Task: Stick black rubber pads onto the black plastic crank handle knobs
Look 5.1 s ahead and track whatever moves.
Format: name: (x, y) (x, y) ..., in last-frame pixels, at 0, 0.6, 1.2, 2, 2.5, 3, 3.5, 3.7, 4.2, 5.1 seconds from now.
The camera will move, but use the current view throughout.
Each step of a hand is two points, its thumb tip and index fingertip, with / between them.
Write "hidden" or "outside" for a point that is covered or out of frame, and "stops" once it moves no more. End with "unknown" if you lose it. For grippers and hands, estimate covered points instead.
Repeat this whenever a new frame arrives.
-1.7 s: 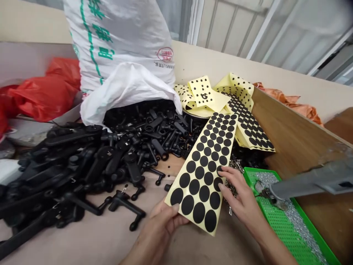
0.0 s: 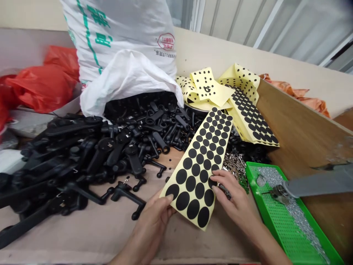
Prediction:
yellow sheet of black pads: (202, 162) (200, 163) (202, 171) (206, 156) (208, 149) (228, 176) (235, 167) (237, 167) (233, 171) (232, 171)
round black rubber pad: (172, 192) (167, 192) (165, 201) hidden hidden (186, 203) (186, 203) (187, 202) (185, 203) (182, 207)
round black rubber pad: (183, 200) (178, 201) (178, 212) hidden hidden (194, 214) (191, 217) stops
round black rubber pad: (193, 209) (189, 209) (192, 222) hidden hidden (202, 225) hidden hidden hidden hidden
round black rubber pad: (204, 217) (199, 218) (203, 237) hidden hidden (214, 240) hidden hidden hidden hidden
left hand: (174, 192)/(180, 176) (172, 192)/(179, 184) (169, 204)/(177, 201) unknown
right hand: (216, 187)/(210, 182) (216, 188)/(210, 182) (220, 167)/(218, 157) (243, 162)/(246, 153) (235, 137)/(230, 134) (246, 163)/(248, 154) (196, 202)/(191, 204) (195, 203)/(189, 205) (194, 204)/(188, 202) (191, 208)/(189, 215)

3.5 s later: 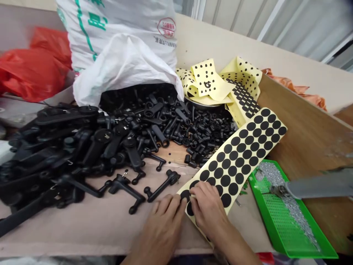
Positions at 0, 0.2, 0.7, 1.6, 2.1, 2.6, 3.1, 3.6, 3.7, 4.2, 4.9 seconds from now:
black plastic crank handle: (162, 186) (162, 186) (162, 186) (162, 186) (165, 180) (175, 192) (174, 195) (174, 195) (174, 195) (142, 221) hidden
round black rubber pad: (185, 196) (186, 195) (185, 196) (182, 200) (193, 196) (188, 193) (186, 193) (185, 192) (185, 193) (156, 218) hidden
left hand: (171, 218)/(186, 201) (175, 213)/(186, 198) (176, 215)/(187, 199) (170, 217)/(185, 205) (162, 183)/(172, 174) (177, 197)/(188, 182) (176, 202)/(191, 182) (178, 197)/(184, 183) (179, 196)/(185, 186) (155, 217)/(160, 204) (118, 208)/(133, 191)
right hand: (196, 195)/(190, 197) (195, 196)/(189, 198) (194, 197)/(188, 195) (191, 201)/(189, 207) (199, 195)/(202, 198) (195, 193)/(199, 194) (194, 193)/(197, 195) (192, 193)/(196, 196) (192, 193)/(195, 196) (193, 197)/(199, 205) (200, 203)/(197, 208)

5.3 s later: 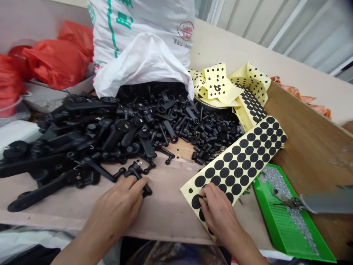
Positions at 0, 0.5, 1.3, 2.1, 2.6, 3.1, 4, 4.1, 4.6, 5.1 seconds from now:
black plastic crank handle: (140, 177) (138, 178) (138, 178) (138, 179) (132, 184) (137, 185) (185, 200) (185, 198) (187, 198) (184, 205)
left hand: (137, 189)/(146, 181) (137, 190)/(145, 180) (136, 192)/(144, 184) (136, 191)/(145, 183) (136, 195)/(142, 183) (137, 193)/(139, 182) (189, 210)/(194, 189) (189, 209)/(196, 189) (188, 203)/(198, 195) (189, 193)/(200, 198)
right hand: (205, 198)/(202, 202) (203, 202)/(201, 209) (205, 203)/(200, 207) (205, 210)/(195, 213) (207, 211)/(197, 213) (207, 215)/(198, 218) (208, 197)/(211, 201) (207, 197)/(210, 200) (207, 198)/(210, 201) (203, 196)/(207, 199)

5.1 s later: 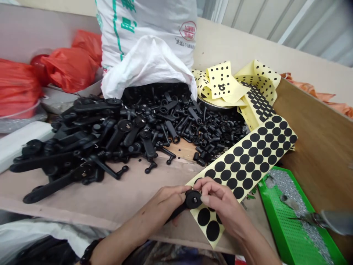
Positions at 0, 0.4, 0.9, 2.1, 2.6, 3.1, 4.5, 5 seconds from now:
yellow sheet of black pads: (243, 166) (243, 166) (243, 166) (243, 166) (243, 166) (233, 170) (225, 165) (225, 165)
black plastic crank handle: hidden hidden hidden (147, 147) (147, 147) (147, 147) (147, 166) (137, 180)
round black rubber pad: (204, 216) (204, 216) (204, 216) (204, 216) (204, 216) (204, 216) hidden (191, 206)
right hand: (202, 199)/(206, 202) (200, 198)/(204, 202) (198, 199)/(202, 203) (213, 209)/(210, 216) (215, 212)/(209, 214) (211, 215)/(208, 222) unknown

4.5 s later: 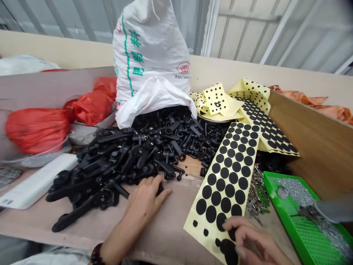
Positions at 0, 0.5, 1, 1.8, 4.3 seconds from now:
yellow sheet of black pads: (228, 180) (228, 180) (228, 180) (228, 180) (218, 185)
black plastic crank handle: (158, 185) (151, 201) (184, 223) (188, 230) hidden
round black rubber pad: hidden (203, 223) (205, 216) (200, 218) hidden
round black rubber pad: (229, 252) (229, 252) (229, 252) (229, 252) outside
left hand: (163, 188)/(162, 186) (159, 196)/(156, 182) (190, 213)/(194, 204) (193, 212)/(201, 207) (131, 231)/(135, 211)

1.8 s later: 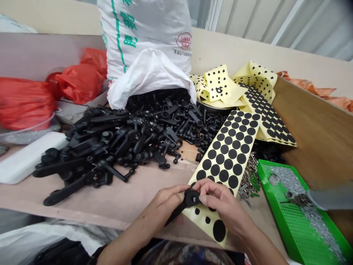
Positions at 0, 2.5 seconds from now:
yellow sheet of black pads: (225, 162) (212, 170)
round black rubber pad: (219, 230) (217, 241)
left hand: (185, 193)/(194, 189) (124, 207)/(128, 190)
right hand: (200, 198)/(206, 203) (228, 238)/(218, 241)

